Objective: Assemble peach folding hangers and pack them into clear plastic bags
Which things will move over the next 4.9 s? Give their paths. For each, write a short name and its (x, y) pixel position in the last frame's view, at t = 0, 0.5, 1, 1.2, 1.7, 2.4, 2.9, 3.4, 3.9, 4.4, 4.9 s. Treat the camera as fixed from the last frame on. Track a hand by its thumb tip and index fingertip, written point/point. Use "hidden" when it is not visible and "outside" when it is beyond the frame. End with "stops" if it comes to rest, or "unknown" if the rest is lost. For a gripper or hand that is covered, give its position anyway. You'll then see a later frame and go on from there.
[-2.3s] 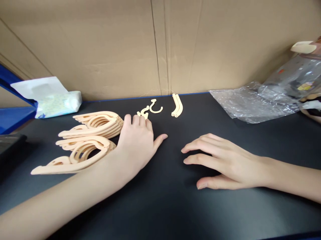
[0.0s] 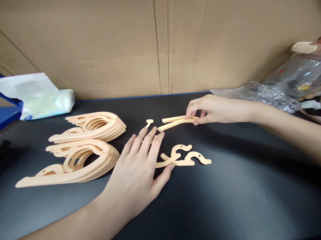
peach hanger hook: (146, 127) (143, 130) (143, 130) (143, 130) (152, 124) (184, 118) (185, 120) (188, 116) (188, 118) (184, 130) (181, 135)
peach curved hanger arm: (177, 123) (182, 136) (187, 138) (186, 140) (185, 141) (186, 157) (186, 162) (187, 177) (186, 166) (178, 166) (178, 164)
peach curved hanger arm: (176, 119) (177, 132) (177, 139) stops
left hand: (171, 160)/(163, 134) (175, 166)/(171, 165) (180, 170)/(175, 144) (179, 169)/(176, 145) (184, 177)/(183, 153) (174, 166)/(178, 167) (159, 162)/(176, 156) (191, 186)/(170, 174) (182, 172)/(179, 168) (173, 169)/(169, 179) (172, 169)/(170, 174)
right hand: (192, 123)/(188, 124) (194, 139)/(184, 138) (169, 124)/(160, 121) (151, 123)/(141, 120) (165, 121)/(166, 125) (193, 123)/(195, 122) (196, 121)/(190, 127) (191, 141)/(188, 136) (191, 145)/(192, 143) (192, 158)/(198, 153) (193, 160)/(198, 156)

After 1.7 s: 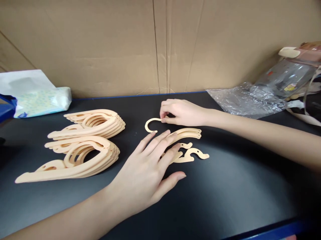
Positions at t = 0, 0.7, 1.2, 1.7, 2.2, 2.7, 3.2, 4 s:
peach hanger hook: (151, 121) (182, 115) (183, 116) (186, 112) (186, 115) (182, 126) (179, 130) (179, 132)
peach curved hanger arm: (183, 136) (184, 150) (184, 155) (185, 168) (185, 157) (177, 158) (176, 157) (180, 153)
left hand: (182, 169)/(181, 147) (173, 160)/(177, 161) (159, 157)/(174, 151) (189, 176)/(169, 167) (180, 164)/(177, 161) (171, 162)/(168, 171) (171, 162)/(169, 167) (174, 161)/(176, 161)
right hand: (164, 119)/(165, 122) (191, 120)/(192, 119) (193, 118)/(187, 123) (188, 136)/(185, 132) (188, 140)/(189, 139) (190, 152)/(195, 147) (190, 154)/(195, 150) (190, 157)/(187, 151)

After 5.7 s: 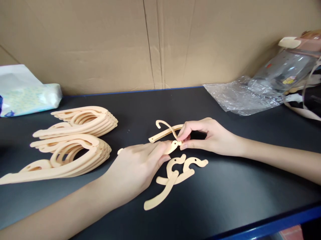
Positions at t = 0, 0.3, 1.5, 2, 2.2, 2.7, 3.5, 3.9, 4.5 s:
peach hanger hook: (169, 127) (170, 128) (160, 111) (148, 110) (149, 111) (148, 109) (155, 116) (155, 117) (159, 122)
peach curved hanger arm: (170, 148) (171, 149) (152, 146) (137, 167) (137, 167) (137, 165) (140, 170) stops
peach curved hanger arm: (166, 132) (166, 132) (175, 128) (181, 116) (179, 111) (199, 122) (204, 124) (191, 125) (184, 146)
left hand: (166, 154)/(168, 154) (167, 157)/(171, 153) (159, 148)/(164, 139) (159, 143)/(156, 118) (157, 143)/(155, 118) (158, 134)/(163, 124) (163, 143)/(168, 137) (163, 139)/(168, 138) (161, 138)/(171, 140)
right hand: (179, 148)/(180, 145) (179, 152)/(182, 147) (183, 128)/(178, 116) (187, 109)/(184, 110) (191, 103)/(187, 104) (195, 103)/(196, 96) (187, 112)/(182, 102) (182, 133)/(181, 124) (183, 154)/(177, 146)

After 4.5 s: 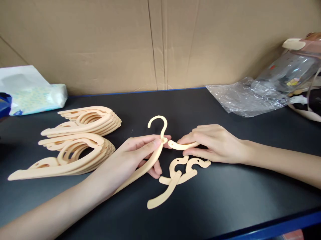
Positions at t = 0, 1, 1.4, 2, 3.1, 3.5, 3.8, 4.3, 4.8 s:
peach hanger hook: (162, 122) (166, 122) (168, 122) (168, 109) (178, 126) (181, 128) (178, 132) (182, 123) (182, 123)
peach curved hanger arm: (143, 169) (145, 173) (147, 172) (160, 147) (181, 141) (183, 143) (184, 143) (190, 143) (185, 142)
peach curved hanger arm: (187, 146) (180, 150) (181, 151) (191, 127) (183, 106) (174, 116) (172, 123) (180, 117) (179, 117)
peach notched hanger end piece: (175, 179) (175, 179) (175, 179) (175, 179) (175, 179) (175, 179) (175, 179) (175, 174) (169, 164)
left hand: (165, 138)/(174, 140) (170, 147)/(180, 145) (173, 150)/(181, 143) (172, 150)/(176, 138) (165, 153)/(173, 146) (164, 152)/(174, 147) (162, 150)/(173, 145) (179, 175)/(181, 155) (165, 167)/(178, 160)
right hand: (187, 154)/(180, 146) (187, 152)/(185, 149) (187, 152)/(187, 151) (184, 132)/(187, 132) (191, 115)/(185, 116) (189, 121)/(182, 119) (189, 126)/(183, 127) (190, 121)/(186, 121) (186, 146)/(186, 143)

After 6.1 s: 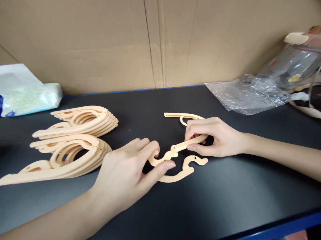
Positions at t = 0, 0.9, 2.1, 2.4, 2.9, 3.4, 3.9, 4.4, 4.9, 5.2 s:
peach hanger hook: (183, 121) (182, 122) (181, 121) (180, 122) (180, 124) (184, 117) (186, 110) (183, 110) (180, 114) (179, 113)
peach curved hanger arm: (189, 143) (189, 145) (186, 148) (186, 148) (187, 147) (184, 144) (184, 144) (181, 146) (169, 144) (169, 140)
peach curved hanger arm: (183, 115) (183, 116) (182, 116) (182, 117) (181, 118) (183, 110) (194, 103) (191, 105) (189, 109) (190, 108)
peach notched hanger end piece: (157, 161) (161, 149) (165, 153) (164, 160) (164, 159) (121, 148) (124, 146) (156, 135) (158, 132) (154, 131)
left hand: (168, 159)/(154, 161) (161, 151)/(153, 164) (172, 155)/(159, 166) (170, 157)/(158, 166) (166, 156)/(161, 159) (158, 153)/(164, 150) (153, 161)/(166, 156) (154, 151)/(164, 157) (159, 147)/(160, 132) (153, 144)/(163, 139)
right hand: (188, 146)/(193, 147) (189, 155)/(185, 151) (185, 159)/(180, 154) (184, 160)/(180, 155) (184, 156)/(182, 154) (183, 126)/(181, 134) (188, 119)/(184, 114) (189, 120)/(182, 113) (187, 124)/(179, 117) (187, 124)/(182, 121)

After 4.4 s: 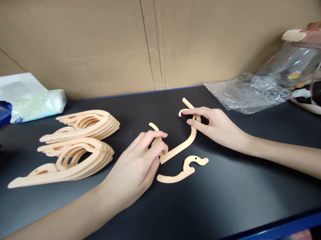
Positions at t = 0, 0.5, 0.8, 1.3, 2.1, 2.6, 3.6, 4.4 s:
peach hanger hook: (183, 111) (179, 115) (178, 115) (170, 126) (173, 133) (167, 137) hidden (141, 128)
peach curved hanger arm: (181, 147) (170, 145) (169, 141) (171, 146) (148, 120) (145, 124) (135, 126) (128, 135)
peach curved hanger arm: (190, 106) (188, 110) (189, 109) (185, 114) (175, 148) (178, 156) (168, 143) (167, 160)
peach notched hanger end piece: (157, 137) (159, 133) (155, 132) (147, 131) (151, 121) (150, 121) (141, 121) (143, 122)
peach notched hanger end piece: (187, 171) (187, 171) (187, 171) (187, 171) (187, 171) (188, 172) (194, 172) (194, 151)
left hand: (154, 152)/(165, 158) (160, 148)/(161, 134) (153, 146)/(163, 140) (154, 147)/(164, 144) (167, 154)/(167, 135) (166, 152)/(161, 134) (156, 143)/(157, 140) (166, 158)/(170, 142)
right hand: (189, 120)/(181, 114) (187, 125)/(179, 119) (187, 125)/(182, 122) (182, 151)/(172, 138) (184, 134)/(181, 135) (183, 157)/(180, 151) (195, 157)/(204, 173) (192, 158)/(200, 158)

